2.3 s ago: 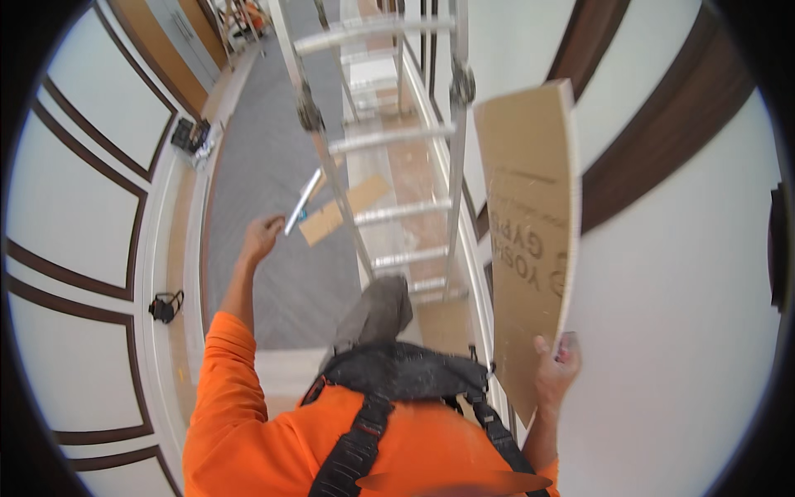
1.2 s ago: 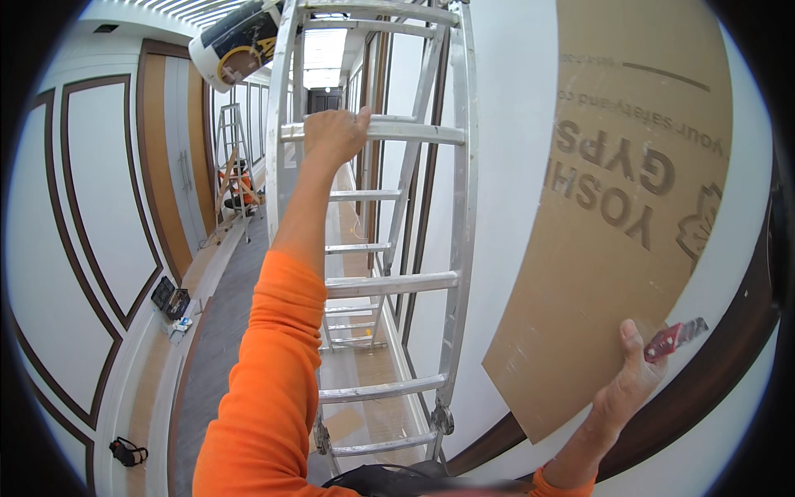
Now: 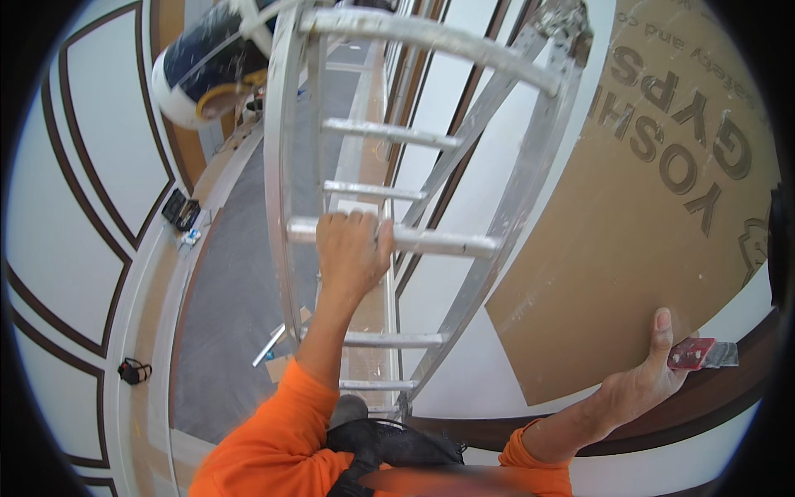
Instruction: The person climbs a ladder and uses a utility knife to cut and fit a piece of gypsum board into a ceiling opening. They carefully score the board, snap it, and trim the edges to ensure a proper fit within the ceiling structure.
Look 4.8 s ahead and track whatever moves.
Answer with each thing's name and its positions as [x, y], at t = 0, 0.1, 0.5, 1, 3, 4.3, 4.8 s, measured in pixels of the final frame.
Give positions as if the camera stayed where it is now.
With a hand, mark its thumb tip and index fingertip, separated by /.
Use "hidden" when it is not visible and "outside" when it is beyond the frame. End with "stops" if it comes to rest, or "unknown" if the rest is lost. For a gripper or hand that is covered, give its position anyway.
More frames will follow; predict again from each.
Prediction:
gypsum board piece: [646, 211] [673, 190] [699, 95] [680, 31] hidden hidden hidden
red utility knife: [696, 354] [715, 342] [767, 228] hidden hidden hidden hidden
left hand: [387, 224]/[373, 234] [389, 232]/[375, 237] [397, 248]/[372, 236] [391, 262]/[367, 239] unknown
right hand: [668, 309]/[678, 308] [689, 293]/[697, 295] [735, 173]/[740, 187] [717, 86]/[724, 104] unknown

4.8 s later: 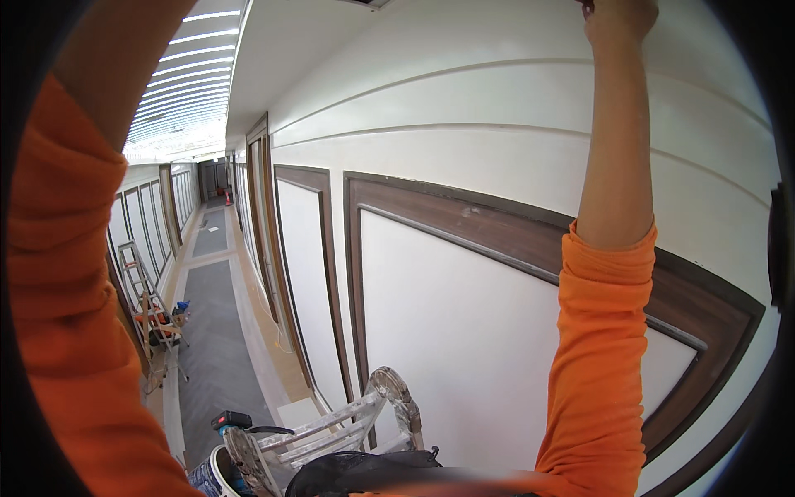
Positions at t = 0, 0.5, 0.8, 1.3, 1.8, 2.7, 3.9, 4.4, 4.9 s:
red utility knife: [586, 7] hidden hidden hidden hidden outside outside outside hidden

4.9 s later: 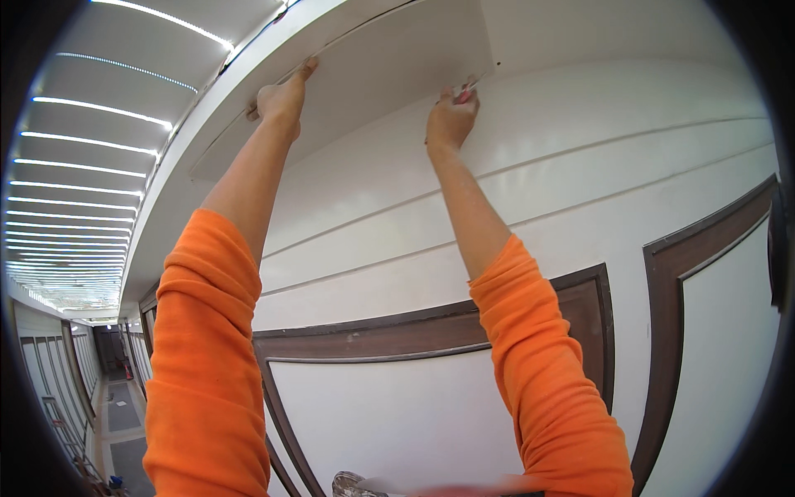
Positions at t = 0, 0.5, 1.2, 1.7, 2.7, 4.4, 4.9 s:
gypsum board piece: [363, 77] [350, 103] [356, 116] [359, 105] [354, 104] hidden [313, 124]
red utility knife: [462, 97] [503, 81] [497, 86] [539, 101] [510, 97] hidden hidden
left hand: [314, 62]/[257, 103] [325, 96]/[260, 118] [306, 103]/[241, 139] [300, 97]/[246, 142] [291, 105]/[262, 120] [277, 97]/[252, 107] [279, 104]/[258, 110]
right hand: [444, 87]/[466, 81] [479, 67]/[497, 64] [481, 70]/[493, 61] [532, 67]/[530, 52] [496, 57]/[505, 42] unknown

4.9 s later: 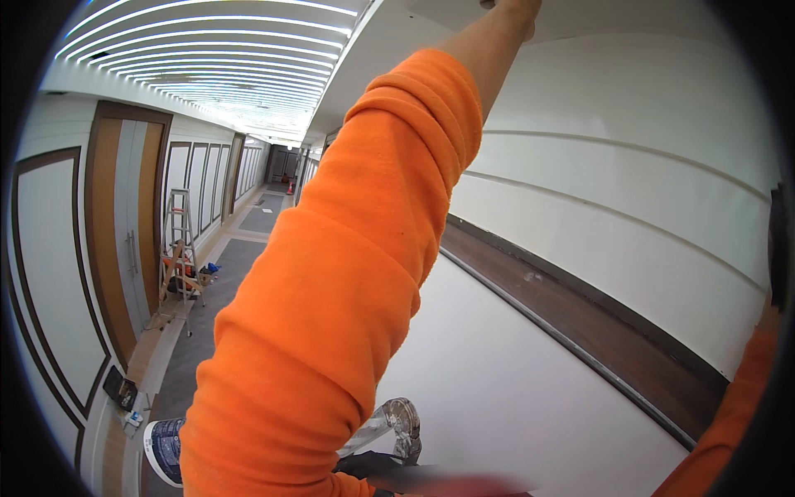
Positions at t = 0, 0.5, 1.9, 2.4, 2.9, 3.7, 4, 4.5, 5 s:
gypsum board piece: [590, 15] [621, 5] outside hidden hidden outside outside outside outside
red utility knife: hidden hidden hidden [551, 489] [548, 441] [465, 350] [463, 347] [470, 338] [684, 283]

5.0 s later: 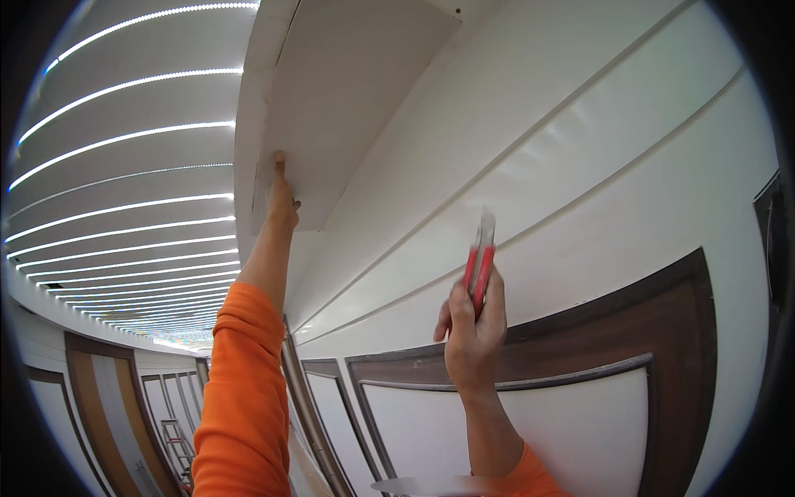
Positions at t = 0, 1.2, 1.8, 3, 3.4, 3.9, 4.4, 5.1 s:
gypsum board piece: [335, 87] [362, 90] [356, 87] [349, 97] [354, 92] [356, 85] [361, 88] [349, 107]
red utility knife: [478, 267] outside outside [505, 42] [493, 9] outside outside [277, 134]
left hand: [279, 153]/[279, 181] [297, 147]/[296, 169] [297, 145]/[296, 170] [289, 149]/[291, 174] [292, 149]/[290, 174] [298, 147]/[295, 172] [297, 146]/[295, 177] [294, 148]/[305, 163]
right hand: [458, 289]/[470, 255] outside [444, 3]/outside [483, 27]/[485, 39] [468, 10]/[481, 3] outside outside [266, 137]/[275, 128]

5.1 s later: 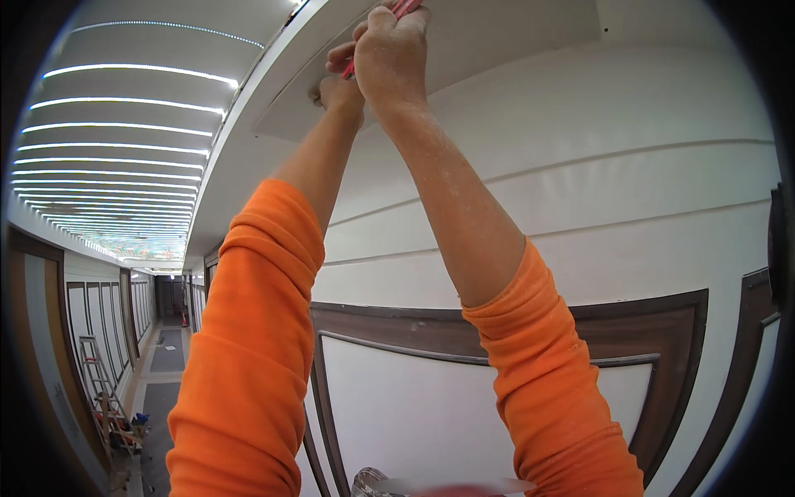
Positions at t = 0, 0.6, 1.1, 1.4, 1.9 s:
gypsum board piece: [447, 37] [447, 34] [442, 38] [432, 43] [395, 74]
red utility knife: [395, 17] [377, 7] [360, 27] [334, 48] [392, 174]
left hand: [378, 44]/[353, 71] [376, 65]/[340, 82] [375, 55]/[343, 76] [367, 46]/[339, 68] [359, 32]/[329, 51]
right hand: [389, 11]/[389, 11] outside [341, 31]/[352, 30] [319, 47]/[321, 54] [392, 160]/[390, 155]

